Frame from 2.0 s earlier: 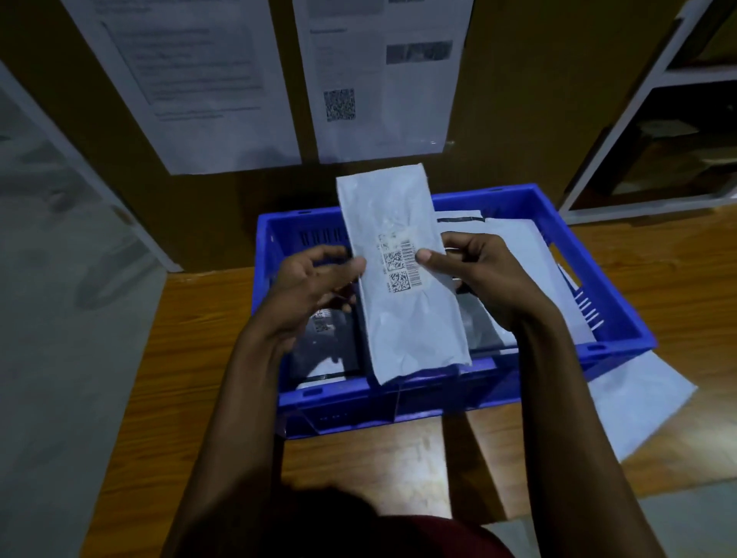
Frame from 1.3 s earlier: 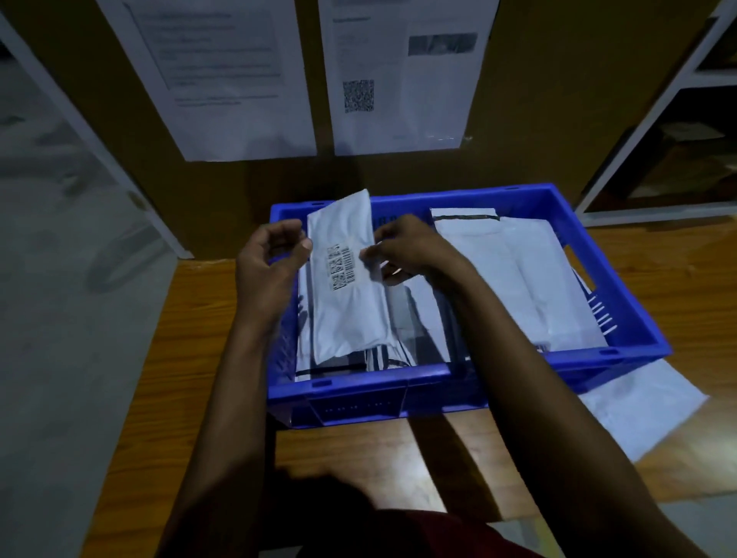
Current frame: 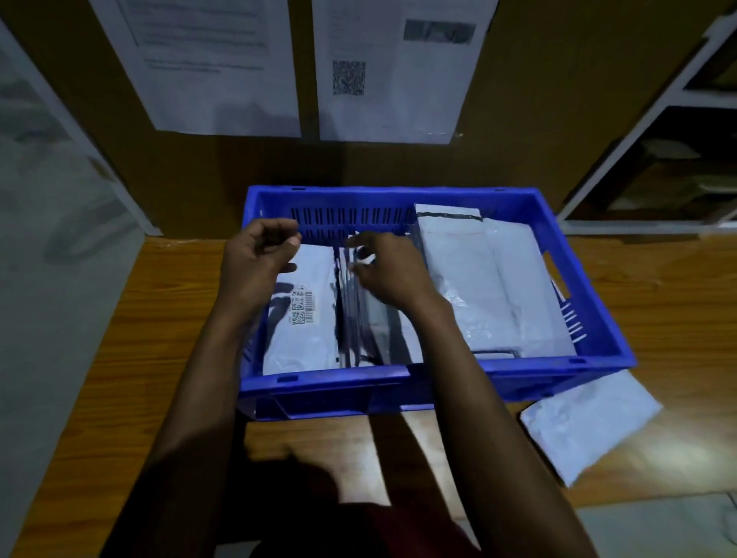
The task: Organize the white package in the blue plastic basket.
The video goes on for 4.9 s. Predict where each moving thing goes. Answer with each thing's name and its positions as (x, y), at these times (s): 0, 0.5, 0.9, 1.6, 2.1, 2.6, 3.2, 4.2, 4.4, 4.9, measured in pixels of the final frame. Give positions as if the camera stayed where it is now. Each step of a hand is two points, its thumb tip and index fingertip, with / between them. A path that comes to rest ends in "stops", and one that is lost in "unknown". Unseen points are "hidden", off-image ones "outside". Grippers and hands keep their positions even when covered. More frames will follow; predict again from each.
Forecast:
white package with yellow-striped label: (389, 320) (386, 297) (376, 292) (368, 295) (364, 263) (422, 256) (403, 257) (390, 247) (389, 246) (389, 253)
left hand: (294, 243)/(294, 226) (383, 302)/(360, 300) (364, 283)/(361, 279) (358, 283)/(354, 282) (344, 247)/(360, 235) (356, 221)/(353, 245) (334, 208)/(344, 214) (299, 199)/(310, 205) (302, 203)/(315, 210) (294, 224)/(299, 200)
right hand: (353, 264)/(347, 242) (412, 259)/(406, 252) (418, 261)/(411, 255) (419, 260)/(412, 253) (445, 228)/(460, 202) (496, 227)/(493, 224) (488, 234)/(473, 237) (464, 251)/(487, 231) (466, 251)/(493, 235) (483, 252)/(492, 254)

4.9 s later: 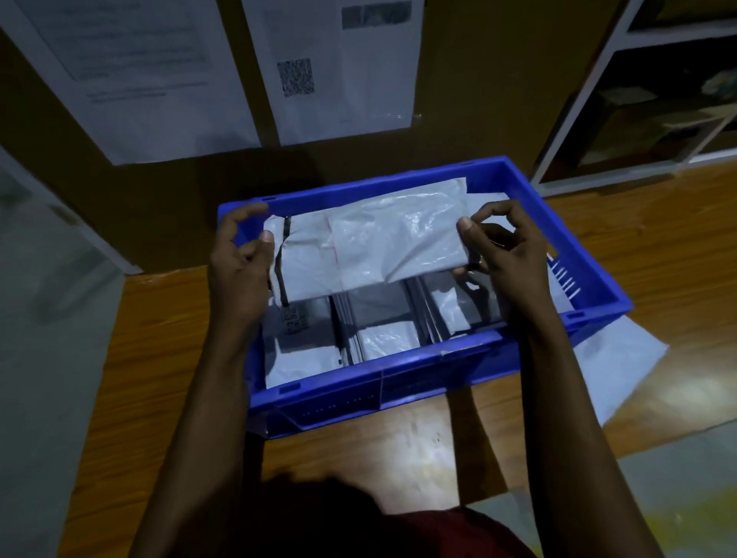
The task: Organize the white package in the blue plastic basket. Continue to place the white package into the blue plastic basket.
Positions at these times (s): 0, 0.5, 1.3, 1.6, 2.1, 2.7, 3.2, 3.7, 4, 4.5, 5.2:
white package with yellow-striped label: (368, 242) (433, 228) (444, 209) (477, 197) (474, 183) (538, 194) (446, 230) (331, 295) (298, 319) (303, 318) (291, 323)
left hand: (269, 232)/(269, 206) (284, 262)/(298, 225) (289, 252)/(284, 269) (301, 262)/(288, 272) (347, 241)/(329, 223) (347, 221)/(340, 201) (326, 221)/(327, 226) (264, 242)/(246, 234) (268, 249)/(257, 242) (285, 248)/(282, 242) (287, 278)/(292, 279)
right hand: (463, 224)/(472, 224) (485, 240)/(464, 203) (482, 221)/(479, 235) (485, 213)/(480, 230) (483, 214)/(482, 236) (438, 221)/(413, 217) (374, 228)/(373, 235) (330, 258)/(340, 266) (322, 300)/(326, 297) (302, 344)/(277, 325) (306, 279)/(306, 278)

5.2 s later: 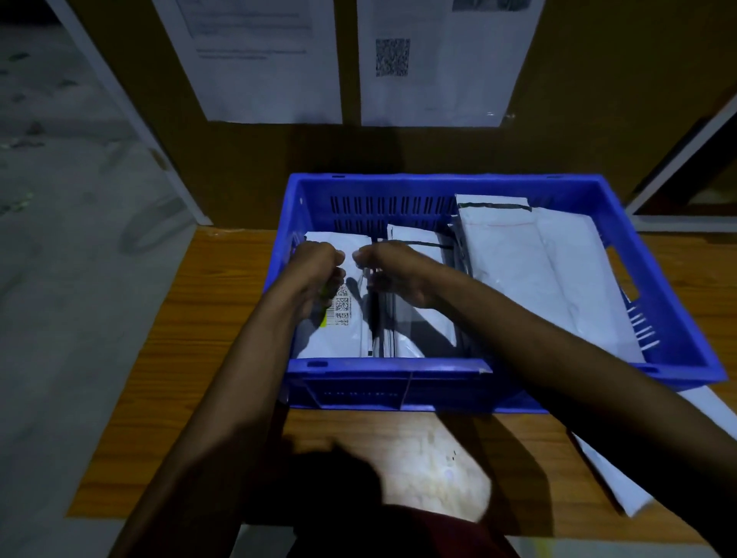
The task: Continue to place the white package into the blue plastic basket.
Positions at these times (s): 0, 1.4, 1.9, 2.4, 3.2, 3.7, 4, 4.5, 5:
white package with black stripe and barcode: (421, 313) (421, 313) (421, 313) (421, 313) (407, 274) (382, 225) (389, 214) (400, 192) (415, 189)
left hand: (339, 258)/(344, 260) (339, 264)/(347, 264) (334, 279)/(340, 280) (351, 255)/(365, 245) (413, 287)/(388, 279) (350, 242)/(344, 225) (345, 201)/(338, 187) (329, 183)/(322, 179) (318, 195)/(335, 186)
right hand: (357, 263)/(357, 263) (361, 266)/(366, 281) (377, 250)/(363, 238) (414, 274)/(385, 280) (403, 243)/(388, 238) (434, 188)/(441, 147) (464, 182)/(482, 138) (478, 187)/(486, 160) (503, 187)/(492, 167)

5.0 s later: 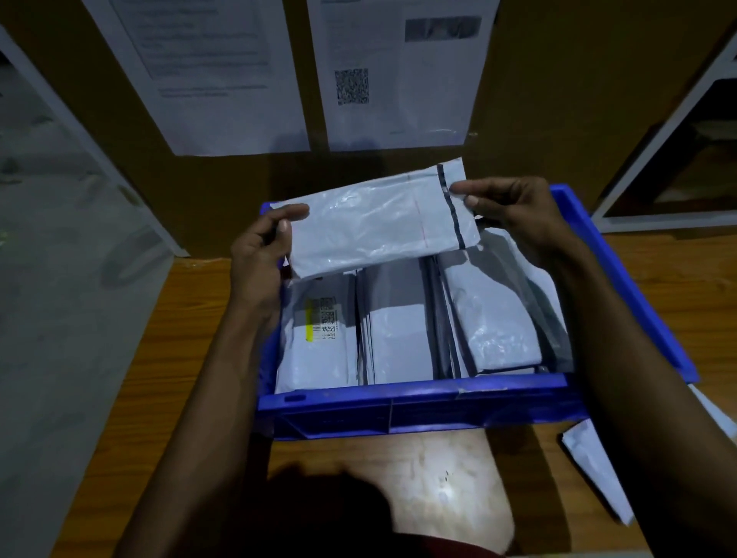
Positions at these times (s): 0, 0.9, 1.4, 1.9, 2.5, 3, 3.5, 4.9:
white package with black stripe and barcode: (375, 220) (385, 214) (384, 241) (384, 266) (390, 275) (350, 280) (315, 322) (317, 321)
left hand: (288, 225)/(304, 215) (302, 223)/(310, 235) (289, 224)/(299, 233) (318, 233)/(325, 243) (329, 239)/(320, 229) (289, 237)/(281, 224) (314, 298)/(318, 279) (314, 320)/(320, 279)
right hand: (470, 205)/(458, 186) (469, 191)/(475, 212) (445, 218)/(454, 190) (442, 228)/(428, 219) (413, 259)/(397, 252) (358, 263)/(359, 265) (335, 278)/(360, 299) (340, 237)/(320, 277)

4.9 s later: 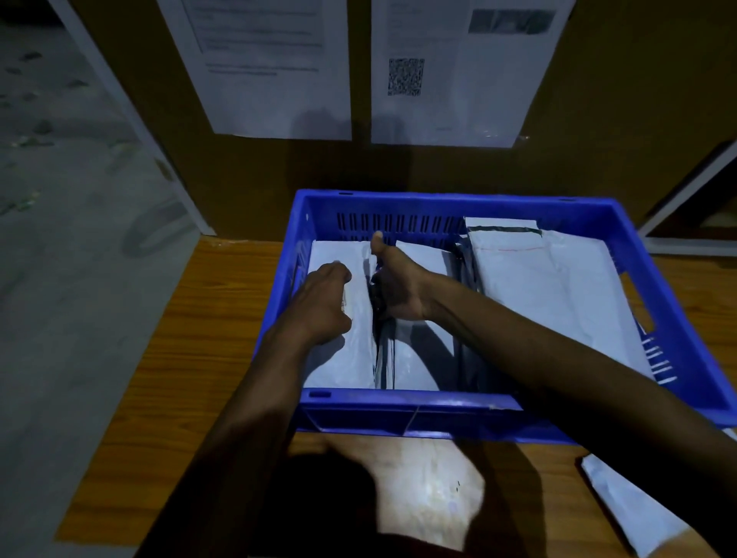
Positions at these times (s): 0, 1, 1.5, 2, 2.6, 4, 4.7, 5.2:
left hand: (338, 314)/(348, 273) (338, 320)/(348, 279) (346, 305)/(364, 267) (349, 305)/(372, 271) (344, 333)/(372, 292) (375, 368)/(346, 294) (366, 371)/(344, 282) (352, 343)/(352, 299)
right hand: (373, 232)/(347, 271) (372, 232)/(346, 284) (411, 238)/(404, 250) (410, 296)/(385, 293) (414, 295)/(392, 300) (360, 240)/(353, 288) (356, 267)/(351, 315) (380, 226)/(379, 239)

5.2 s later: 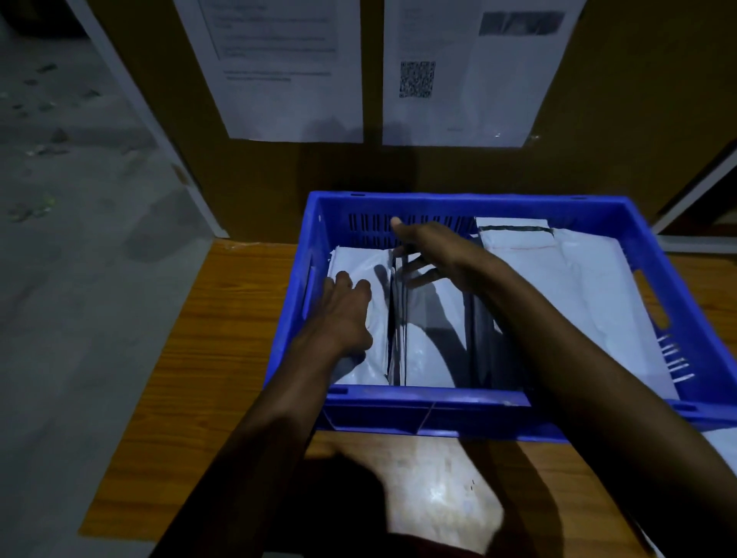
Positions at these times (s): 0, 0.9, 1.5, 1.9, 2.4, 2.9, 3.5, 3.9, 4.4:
plain white package: (436, 320) (436, 320) (436, 320) (436, 320) (441, 336) (437, 335) (425, 319) (429, 213) (443, 169)
left hand: (364, 342)/(363, 299) (377, 364)/(354, 352) (377, 330)/(366, 312) (384, 306)/(381, 296) (373, 324)/(384, 311) (387, 348)/(393, 346) (430, 285)/(410, 276) (376, 237)/(375, 220) (376, 202)/(386, 182)
right hand: (391, 226)/(389, 240) (371, 305)/(352, 273) (419, 273)/(393, 263) (428, 312)/(408, 297) (430, 311)/(401, 292) (427, 305)/(404, 289) (438, 246)/(427, 238) (466, 174)/(483, 135) (520, 178)/(512, 166)

